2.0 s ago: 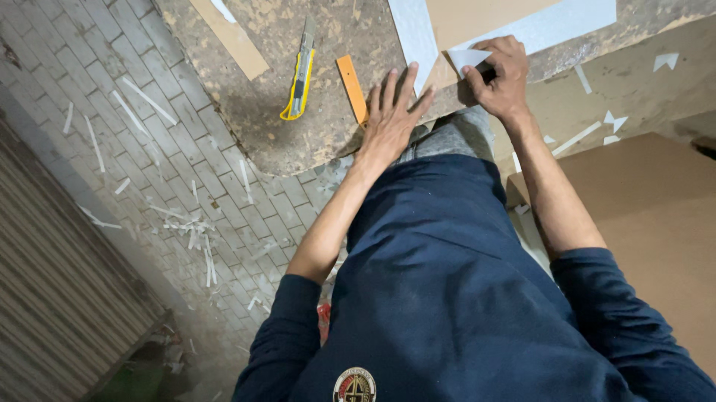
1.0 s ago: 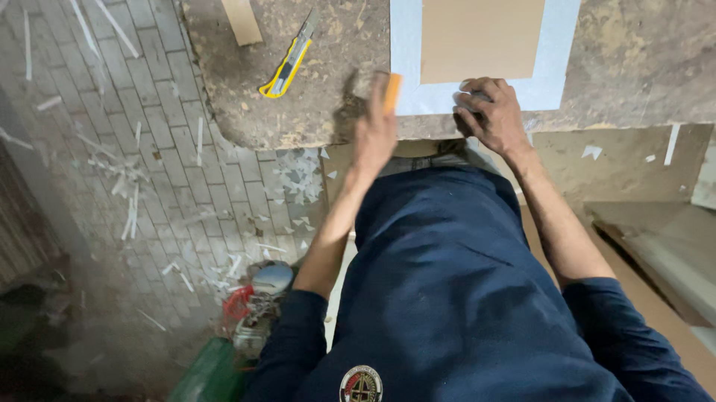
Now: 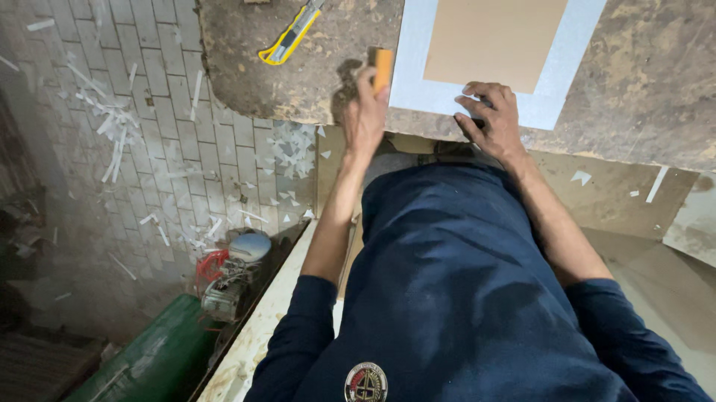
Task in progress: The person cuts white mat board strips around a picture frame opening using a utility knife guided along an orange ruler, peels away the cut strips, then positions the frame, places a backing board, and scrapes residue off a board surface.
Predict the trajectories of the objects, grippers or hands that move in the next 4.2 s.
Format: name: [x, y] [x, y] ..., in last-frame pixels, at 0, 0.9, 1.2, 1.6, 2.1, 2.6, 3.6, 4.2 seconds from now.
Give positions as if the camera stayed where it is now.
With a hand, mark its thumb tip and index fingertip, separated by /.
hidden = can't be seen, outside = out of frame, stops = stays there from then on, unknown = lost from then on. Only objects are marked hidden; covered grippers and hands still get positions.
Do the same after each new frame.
white-bordered brown frame board: [494, 36] outside outside outside [573, 26] [525, 60] stops
yellow utility knife: [294, 29] [294, 29] [294, 29] [294, 29] [294, 29] [294, 29] [313, 24] [388, 49]
orange ruler: [383, 73] [395, 51] [396, 53] [340, 55] [340, 59] [409, 101] [419, 117] [403, 110]
left hand: [390, 93]/[376, 73] [398, 68]/[372, 31] [399, 66]/[372, 30] [343, 62]/[304, 33] [340, 64]/[309, 27] [404, 105]/[398, 56] [319, 57]/[305, 7] [406, 88]/[399, 30]
right hand: [458, 117]/[460, 101] outside outside [602, 3]/outside [469, 87]/[488, 77] [400, 148]/[449, 100] [390, 140]/[446, 85] [368, 130]/[422, 81]

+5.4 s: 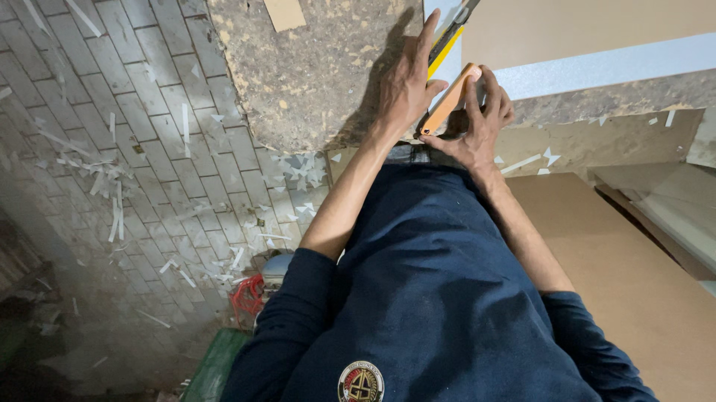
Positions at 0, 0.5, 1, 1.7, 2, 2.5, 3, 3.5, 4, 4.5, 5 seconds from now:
yellow utility knife: [445, 42] [445, 44] [435, 56] [444, 105] [434, 119] [418, 143] [363, 8] [356, 27] stops
orange ruler: [449, 99] [447, 98] [445, 98] [459, 87] [469, 75] [453, 97] [380, 26] [377, 20] stops
left hand: [445, 85]/[431, 13] [445, 84]/[431, 14] [433, 102]/[425, 32] [427, 124]/[446, 69] [439, 125]/[463, 71] [403, 159]/[429, 107] [363, 67]/[360, 22] [422, 115]/[412, 65] [419, 101]/[404, 60] [430, 90]/[398, 42] [438, 74]/[400, 31]
right hand: [412, 134]/[469, 67] [414, 133]/[469, 68] [416, 133]/[466, 74] [426, 135]/[468, 77] [439, 123]/[468, 79] [423, 136]/[471, 78] [392, 102]/[416, 24] [448, 143]/[452, 128] [445, 120]/[443, 103] [449, 107]/[455, 72] [447, 82]/[451, 68]

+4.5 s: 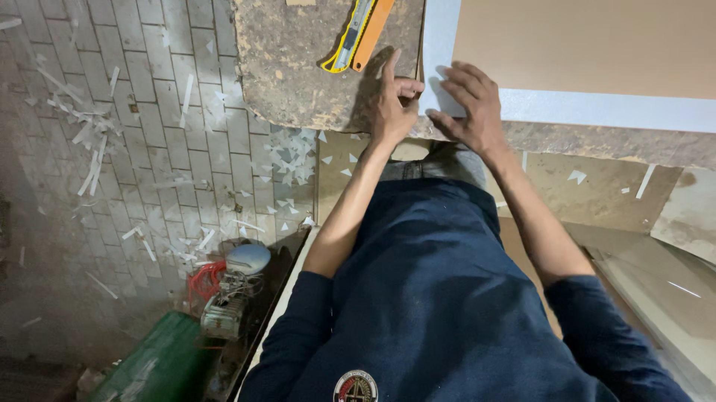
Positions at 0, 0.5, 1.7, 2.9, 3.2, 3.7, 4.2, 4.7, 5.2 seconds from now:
left hand: [418, 101]/[395, 50] [427, 88]/[398, 40] unknown
right hand: [430, 118]/[440, 87] [431, 94]/[436, 81] [454, 66]/[458, 61] [448, 61]/[453, 53] [447, 62]/[454, 56] [449, 65]/[455, 60] [452, 65]/[458, 61] [454, 64]/[461, 60] [455, 60]/[462, 56]

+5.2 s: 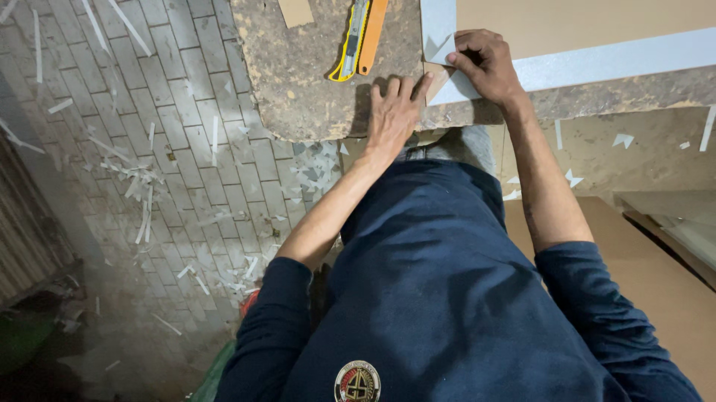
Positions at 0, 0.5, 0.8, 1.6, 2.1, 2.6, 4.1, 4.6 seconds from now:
orange ruler: [373, 32] [373, 32] [373, 32] [376, 11] [389, 30] [414, 44] [431, 98] [378, 78]
left hand: [414, 108]/[432, 74] [424, 100]/[440, 66] [413, 107]/[426, 72] [378, 46]/[365, 15] [379, 54]/[370, 29] [398, 64]/[400, 41] [413, 102]/[426, 78] [378, 99]/[372, 73]
right hand: [445, 52]/[451, 46] [445, 53]/[450, 45] [444, 53]/[450, 45] [440, 91]/[438, 79] [456, 102]/[461, 88] [452, 100]/[457, 87] [458, 96]/[469, 82] [439, 120]/[451, 91]

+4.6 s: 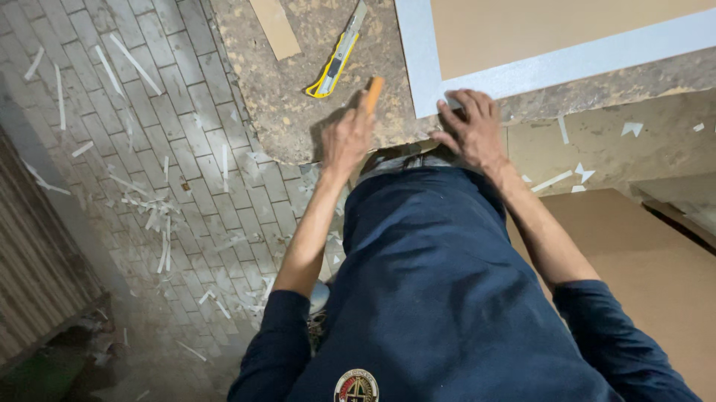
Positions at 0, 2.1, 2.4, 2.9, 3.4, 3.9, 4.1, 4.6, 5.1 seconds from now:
white-bordered brown frame board: [554, 25] outside outside outside stops
yellow utility knife: [338, 56] [338, 56] [338, 56] [338, 56] [340, 35] [421, 49] [455, 55] [449, 56] [448, 59]
orange ruler: [370, 98] [350, 106] [354, 94] [410, 105] [505, 96] [497, 96] [498, 96] [462, 106] [462, 105]
left hand: [373, 118]/[365, 94] [337, 97]/[314, 67] [361, 110]/[340, 82] [408, 121]/[396, 79] [362, 75]/[336, 46] [407, 82]/[396, 61] [449, 98]/[433, 59] [448, 101]/[434, 62] [455, 103]/[438, 61]
right hand: [434, 132]/[442, 104] outside [545, 84]/[568, 65] [490, 107]/[489, 110] [501, 90]/[533, 63] [459, 125]/[522, 60] [457, 126]/[520, 58] [431, 138]/[475, 74] [434, 137]/[478, 77]

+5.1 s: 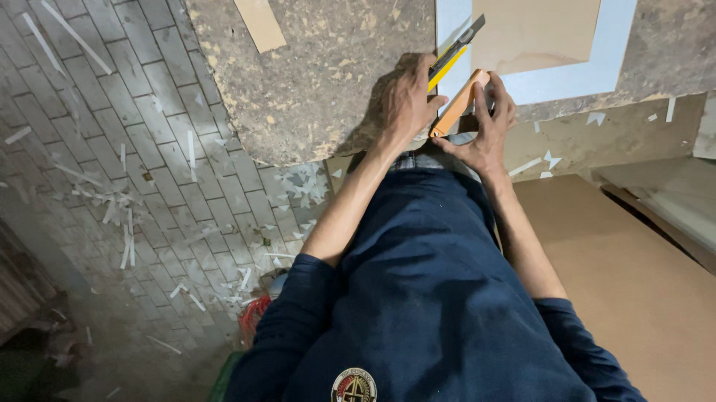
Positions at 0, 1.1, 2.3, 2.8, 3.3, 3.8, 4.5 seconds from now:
yellow utility knife: [451, 58] [450, 60] [458, 105] [421, 138] [344, 47] [338, 52] [338, 52]
orange ruler: [459, 104] [458, 105] [471, 92] [458, 106] [443, 101] [379, 73] [357, 75]
left hand: [447, 99]/[432, 55] [446, 100]/[432, 55] [443, 130]/[450, 101] [409, 165]/[416, 135] [364, 86]/[354, 44] [374, 104]/[367, 76] [414, 99]/[403, 80]
right hand: [427, 134]/[475, 75] [425, 137]/[473, 77] [438, 138]/[471, 85] [430, 149]/[472, 86] [420, 141]/[453, 78] [423, 123]/[441, 88] [459, 101]/[465, 95]

